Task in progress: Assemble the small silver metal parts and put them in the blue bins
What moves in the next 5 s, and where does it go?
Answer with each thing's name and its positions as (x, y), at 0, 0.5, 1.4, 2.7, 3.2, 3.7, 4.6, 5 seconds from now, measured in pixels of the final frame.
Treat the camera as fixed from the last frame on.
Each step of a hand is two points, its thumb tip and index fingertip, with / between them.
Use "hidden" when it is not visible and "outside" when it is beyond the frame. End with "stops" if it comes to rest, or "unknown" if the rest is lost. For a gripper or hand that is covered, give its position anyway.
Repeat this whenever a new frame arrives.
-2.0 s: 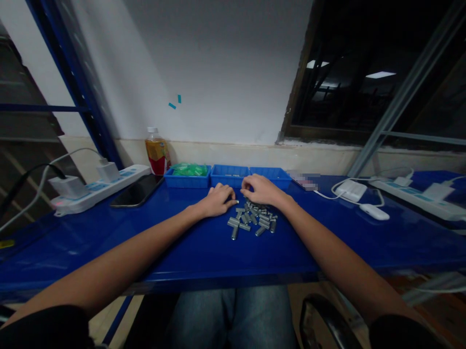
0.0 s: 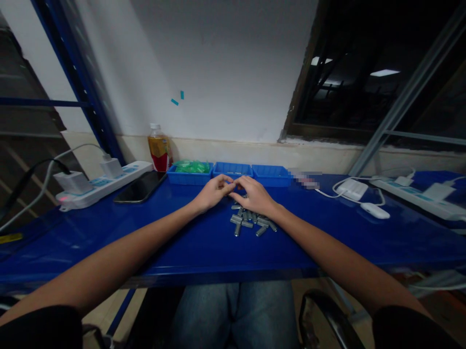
small silver metal part: hidden hidden (228, 186) (236, 179) hidden hidden hidden hidden
left hand: (235, 185)/(232, 184) (231, 185)/(232, 189) (231, 183)/(232, 188) (235, 179)/(237, 183) (234, 193)/(234, 195) (236, 199)/(239, 198) (236, 188)/(235, 194) (237, 202)/(238, 200)
right hand: (231, 194)/(233, 189) (242, 176)/(242, 183) (251, 172)/(249, 169) (237, 180)/(237, 178) (239, 188)/(239, 183) (260, 169)/(263, 165) (236, 192)/(236, 188) (261, 170)/(265, 164)

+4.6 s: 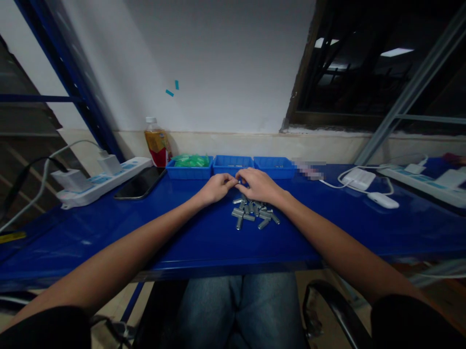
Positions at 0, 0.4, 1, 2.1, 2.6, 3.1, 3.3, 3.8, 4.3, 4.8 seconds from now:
left hand: (237, 182)/(236, 188) (239, 196)/(240, 194) (236, 181)/(235, 176) (236, 195)/(238, 193) (233, 194)/(235, 189) (230, 186)/(229, 188) (230, 176)/(226, 176) (234, 178)/(233, 172) (239, 203)/(238, 198) (230, 182)/(232, 186)
right hand: (237, 186)/(237, 182) (262, 162)/(266, 156) (244, 174)/(243, 173) unknown

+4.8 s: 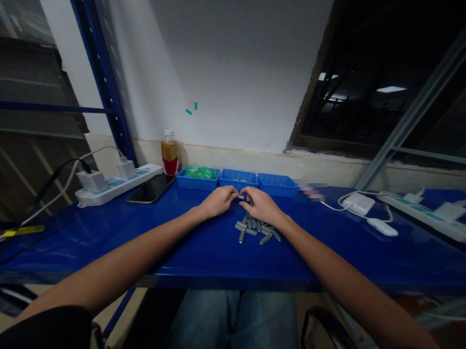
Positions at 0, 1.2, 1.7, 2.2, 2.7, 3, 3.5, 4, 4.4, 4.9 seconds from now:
small silver metal part: hidden hidden hidden hidden hidden (240, 198) (237, 194) (258, 175) (286, 165) hidden
left hand: (237, 195)/(238, 199) (237, 204)/(241, 202) (237, 203)/(239, 202) (236, 208)/(240, 208) (236, 206)/(238, 208) (238, 202)/(240, 199) (237, 196)/(235, 199) (242, 201)/(243, 206) (246, 213)/(246, 215) (246, 197)/(243, 199)
right hand: (242, 203)/(240, 195) (254, 206)/(249, 209) (247, 203)/(243, 206) (245, 206)/(242, 210) (242, 210)/(242, 212) (243, 199)/(242, 198) (244, 198)/(236, 197) (256, 178)/(255, 183) (284, 167)/(284, 167) (261, 179)/(260, 182)

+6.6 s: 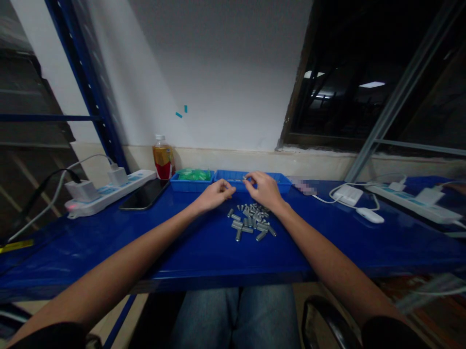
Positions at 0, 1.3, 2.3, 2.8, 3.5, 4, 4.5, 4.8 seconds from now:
small silver metal sleeve: (230, 212) (233, 196) (231, 192) (272, 162) hidden hidden hidden hidden
left hand: (237, 192)/(232, 192) (233, 196)/(228, 204) (230, 188)/(230, 198) (239, 212)/(244, 209) (235, 209)/(237, 206) (235, 206)/(233, 206) (232, 191)/(228, 198) (232, 186)/(232, 197)
right hand: (246, 181)/(246, 179) (233, 200)/(233, 194) (233, 195)/(232, 194) (269, 166)/(270, 162) (237, 194)/(241, 196) (255, 180)/(254, 183) (234, 197)/(232, 192) (234, 189)/(234, 190)

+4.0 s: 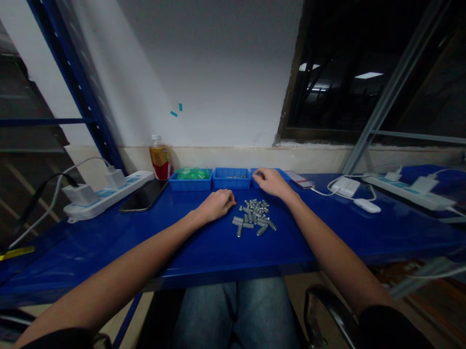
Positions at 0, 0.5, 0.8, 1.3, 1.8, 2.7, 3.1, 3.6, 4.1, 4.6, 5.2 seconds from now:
small silver metal part: hidden (234, 189) (232, 184) (246, 177) hidden hidden hidden hidden hidden hidden hidden
left hand: (235, 203)/(234, 203) (232, 188)/(228, 196) (232, 183)/(232, 194) (237, 202)/(238, 203) (235, 189)/(231, 183) (235, 206)/(236, 206) (239, 201)/(232, 206) (232, 196)/(232, 195) (233, 187)/(235, 195) (235, 183)/(236, 196) (230, 205)/(235, 204)
right hand: (254, 176)/(254, 179) (235, 194)/(232, 190) (234, 186)/(234, 187) (247, 181)/(247, 176) (235, 193)/(231, 191) (239, 192)/(239, 192) (244, 202)/(248, 204) (236, 194)/(233, 195) (235, 187)/(235, 188) (237, 185)/(236, 184) (237, 194)/(238, 189)

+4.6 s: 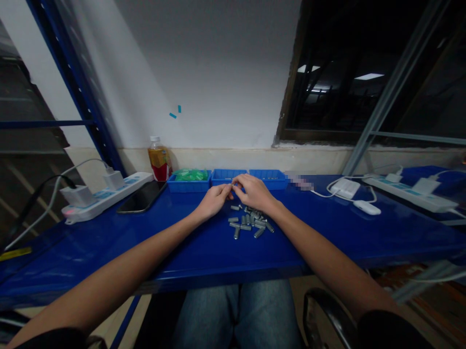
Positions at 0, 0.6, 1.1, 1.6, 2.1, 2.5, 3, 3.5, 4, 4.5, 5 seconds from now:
small silver metal part: hidden hidden hidden hidden hidden (233, 192) (229, 188) (231, 184) (229, 184) (227, 181) (257, 164)
left hand: (232, 185)/(234, 198) (228, 206)/(233, 205) (226, 196)/(230, 198) (238, 208)/(238, 208) (236, 208)/(237, 208) (237, 198)/(233, 198) (230, 187)/(231, 198) (230, 185)/(230, 194) (228, 186)/(227, 191) (225, 179)/(227, 190) (240, 212)/(234, 211)
right hand: (234, 186)/(233, 185) (235, 195)/(236, 190) (230, 201)/(232, 199) (265, 176)/(268, 172) (248, 208)/(247, 211) (233, 190)/(236, 196) (231, 190)/(233, 192) (230, 180)/(232, 195) (228, 182)/(230, 196) (232, 182)/(228, 186) (257, 168)/(257, 167)

